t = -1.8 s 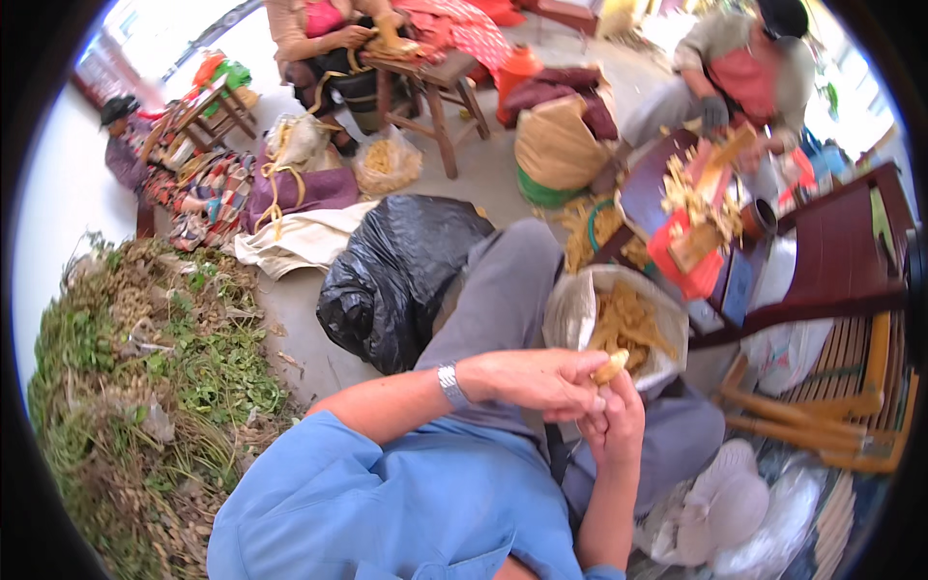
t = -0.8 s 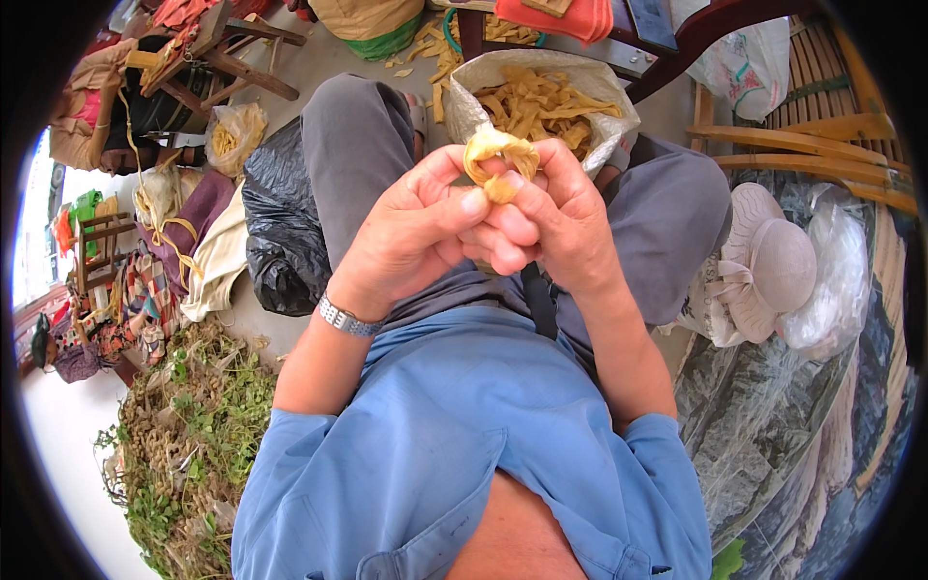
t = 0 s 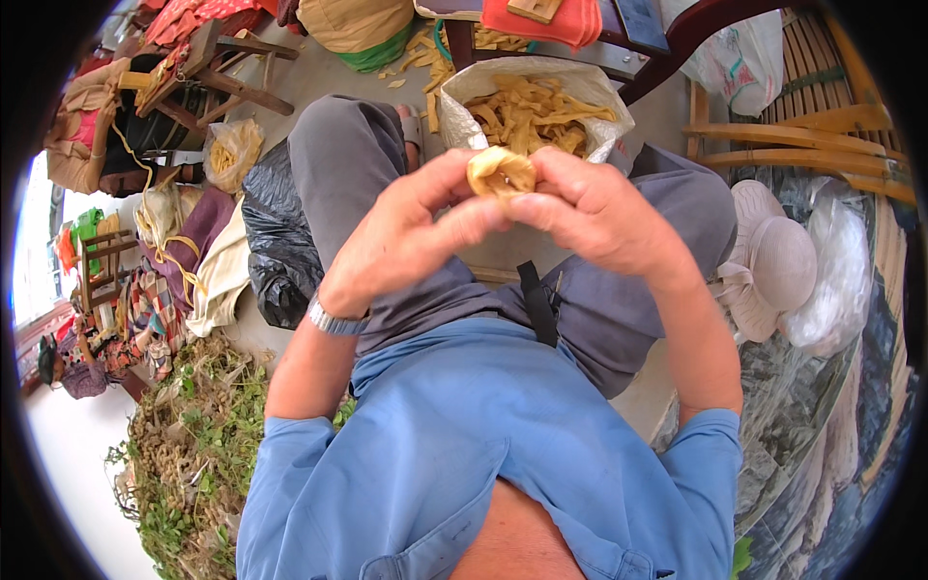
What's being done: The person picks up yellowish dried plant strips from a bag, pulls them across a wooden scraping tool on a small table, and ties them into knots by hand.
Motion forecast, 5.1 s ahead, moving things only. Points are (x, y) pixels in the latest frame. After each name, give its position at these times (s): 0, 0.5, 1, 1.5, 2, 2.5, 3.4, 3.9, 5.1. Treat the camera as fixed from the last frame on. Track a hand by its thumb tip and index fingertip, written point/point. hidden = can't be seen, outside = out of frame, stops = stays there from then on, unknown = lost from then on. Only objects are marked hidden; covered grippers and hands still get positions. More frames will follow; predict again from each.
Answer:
long yellowish dried strip: (500, 173) (516, 200) (522, 238) (547, 46) outside (554, 10) (555, 112) (544, 83) (573, 23)
left hand: (501, 209)/(507, 171) (481, 221)/(465, 238) (510, 261)/(477, 278) (534, 45)/(533, 62) outside outside/(523, 23) (552, 105)/(557, 116) (529, 78)/(516, 92) (531, 30)/(533, 36)
right hand: (510, 205)/(512, 192) (554, 202)/(536, 185) (545, 251)/(563, 240) (567, 69)/(568, 40) outside (566, 22)/(560, 8) (576, 34)/(562, 16) (559, 98)/(561, 92) (611, 27)/(581, 37)

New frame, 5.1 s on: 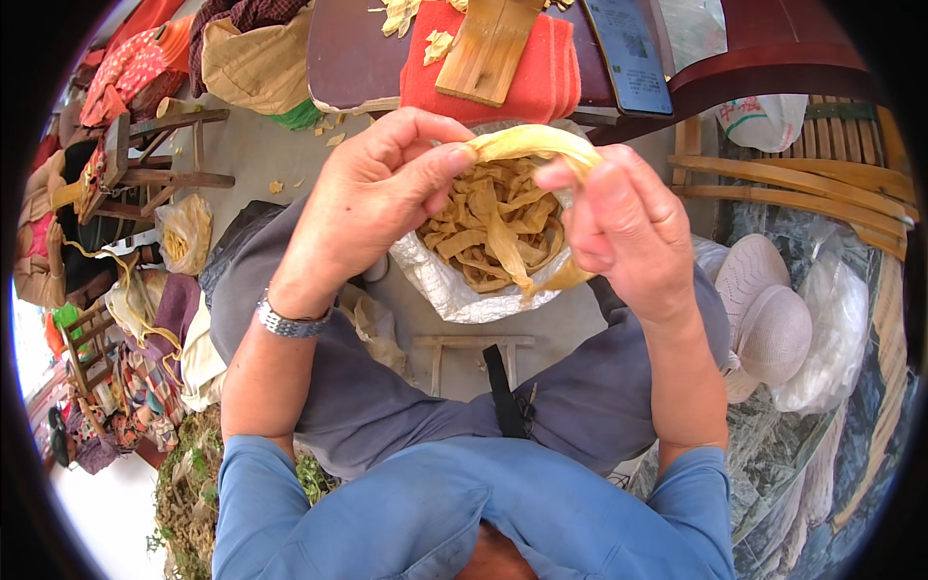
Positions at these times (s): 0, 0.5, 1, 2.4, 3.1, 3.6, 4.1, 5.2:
long yellowish dried strip: (536, 142) (508, 136) (517, 146) (485, 252) (488, 249) (506, 44) (498, 57) (518, 115)
left hand: (468, 153)/(474, 150) (513, 144)/(532, 152) (495, 155)/(524, 148) (455, 244)/(482, 238) (473, 268)/(443, 278) (458, 34)/(463, 30) (466, 36)/(447, 38) (500, 159)/(507, 117)
right hand: (603, 175)/(549, 187) (518, 190)/(519, 143) (522, 161)/(515, 150) (525, 262)/(519, 242) (523, 265)/(528, 244) (548, 71)/(548, 53) (530, 85)/(537, 84) (501, 134)/(508, 148)

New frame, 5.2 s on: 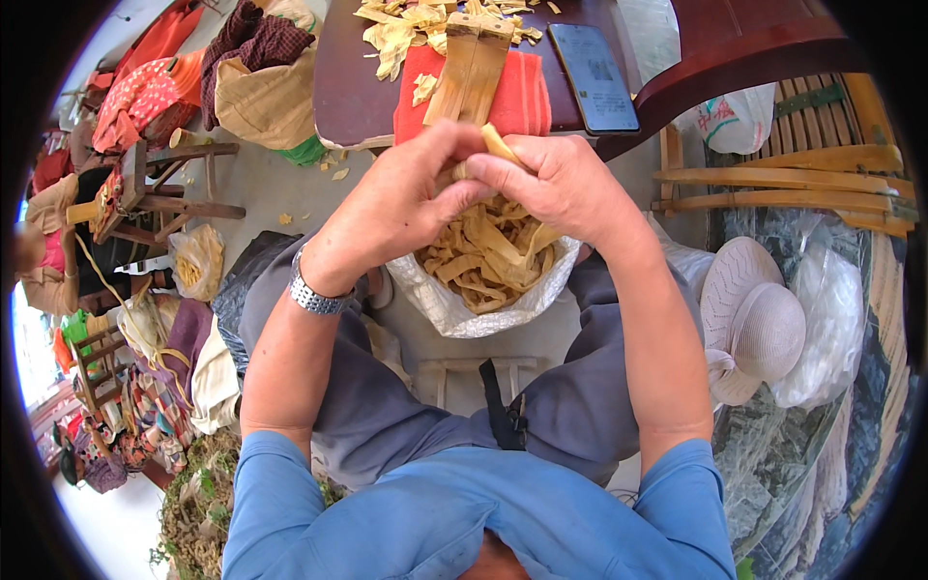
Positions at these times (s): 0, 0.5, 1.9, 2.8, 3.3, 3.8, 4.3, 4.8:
long yellowish dried strip: (496, 146) (477, 281) (423, 258) (474, 243) (487, 329) (431, 312) (569, 205) (474, 168)
left hand: (482, 185)/(486, 150) (467, 310)/(454, 297) (428, 147)/(424, 210) (500, 194)/(512, 211) (477, 368)/(474, 367) (378, 310)/(398, 311) (521, 206)/(515, 201) (472, 173)/(491, 178)
right hand: (481, 165)/(491, 176) (464, 304)/(463, 298) (426, 277)/(451, 260) (477, 258)/(455, 200) (480, 384)/(435, 304) (477, 316)/(512, 339) (595, 210)/(530, 176) (496, 203)/(498, 147)

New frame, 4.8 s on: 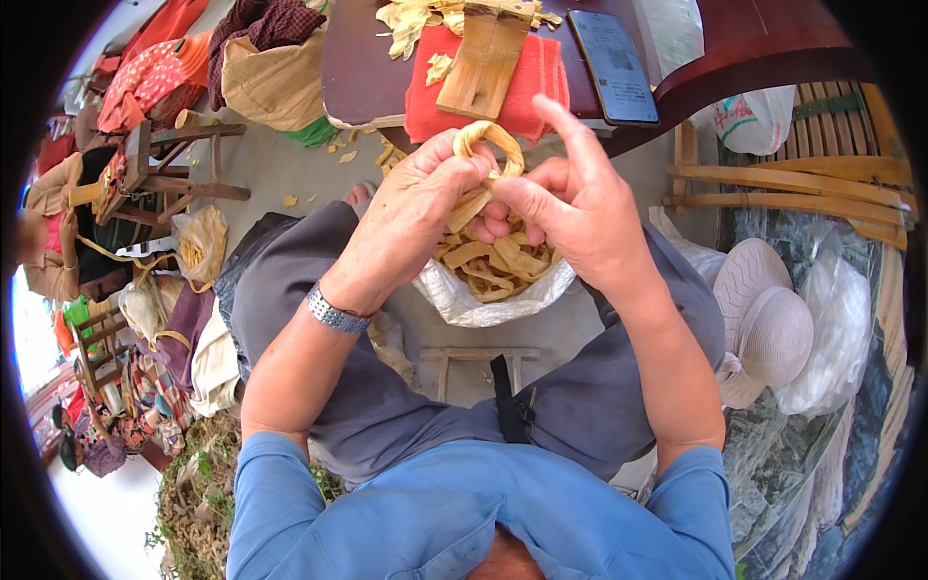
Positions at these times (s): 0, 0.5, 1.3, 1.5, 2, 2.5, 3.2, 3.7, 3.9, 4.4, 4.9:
long yellowish dried strip: (486, 149) (487, 156) (474, 185) (475, 190) (514, 255) (491, 256) (484, 319) (484, 107) (493, 55) (501, 118) (488, 160)
left hand: (483, 155)/(503, 161) (469, 167)/(504, 159) (460, 169)/(471, 154) (469, 196)/(488, 174) (483, 283)/(455, 296) (440, 267)/(438, 310) (458, 330)/(447, 340) (439, 104)/(450, 97) (451, 55)/(457, 52) (454, 105)/(443, 125) (467, 157)/(510, 167)
right hand: (508, 187)/(512, 129) (498, 159)/(489, 162) (472, 221)/(496, 194) (480, 231)/(500, 196) (537, 248)/(524, 243) (536, 251)/(531, 241) (513, 332)/(527, 318) (521, 127)/(528, 108) (539, 71)/(536, 56) (525, 127)/(525, 118) (422, 311)/(396, 296)

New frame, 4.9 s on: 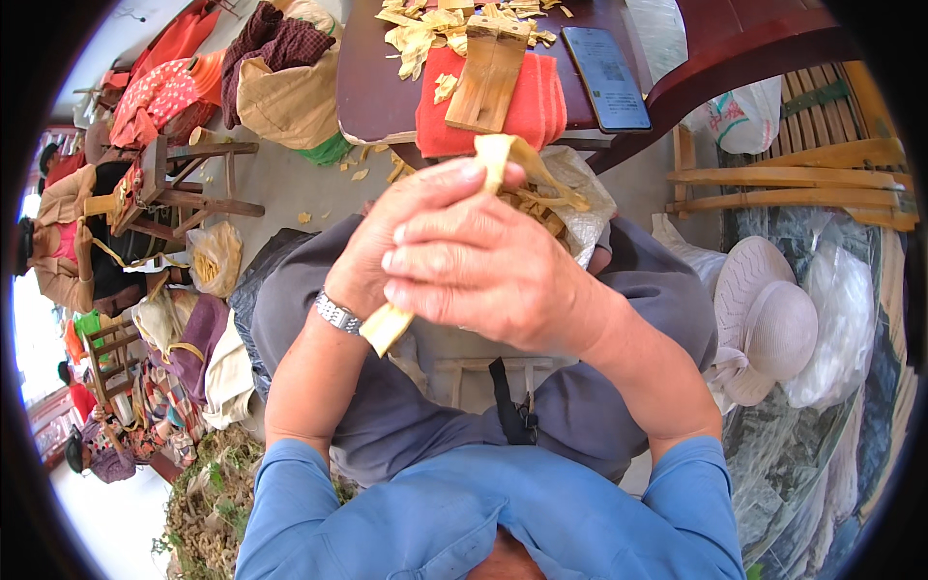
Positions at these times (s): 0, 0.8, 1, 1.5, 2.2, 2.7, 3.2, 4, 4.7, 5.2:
long yellowish dried strip: (490, 167) (513, 208) (498, 208) (491, 187) (502, 192) (506, 189) (485, 313) (494, 78) (507, 79) (531, 105)
left hand: (471, 165)/(510, 174) (504, 236)/(500, 245) (472, 208)/(478, 189) (475, 191)/(488, 183) (511, 201)/(499, 214) (473, 196)/(460, 205) (492, 331)/(485, 328) (459, 81)/(458, 75) (472, 84)/(467, 70) (468, 97)/(461, 95)
right hand: (435, 305)/(411, 291) (523, 182)/(538, 199) (517, 184)/(517, 201) (491, 198)/(499, 198) (526, 171)/(518, 196) (537, 180)/(544, 193) (500, 313)/(527, 317) (538, 92)/(530, 76) (543, 89)/(546, 97) (555, 118)/(559, 123)

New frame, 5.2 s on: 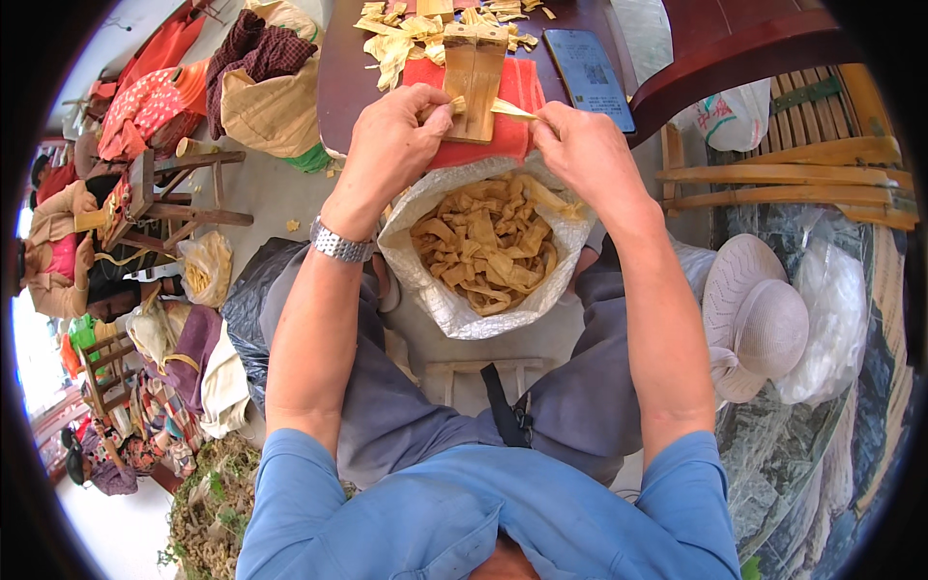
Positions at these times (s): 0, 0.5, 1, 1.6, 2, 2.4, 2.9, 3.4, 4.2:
long yellowish dried strip: (515, 112) (495, 165) (425, 289) (474, 210) (460, 209) (471, 193) (463, 193) (455, 206) (458, 306)
left hand: (450, 107)/(443, 104) (425, 115)/(458, 184) (488, 181)/(510, 182) (451, 228)/(461, 212) (455, 221)/(469, 196) (454, 203)/(478, 156) (467, 193)/(481, 153) (404, 163)/(404, 204) (464, 329)/(452, 320)
right hand: (539, 124)/(544, 129) (508, 157)/(490, 126) (432, 303)/(415, 274) (493, 179)/(493, 204) (478, 206)/(478, 225) (485, 201)/(492, 189) (481, 197)/(468, 226) (484, 217)/(497, 234) (470, 321)/(500, 317)

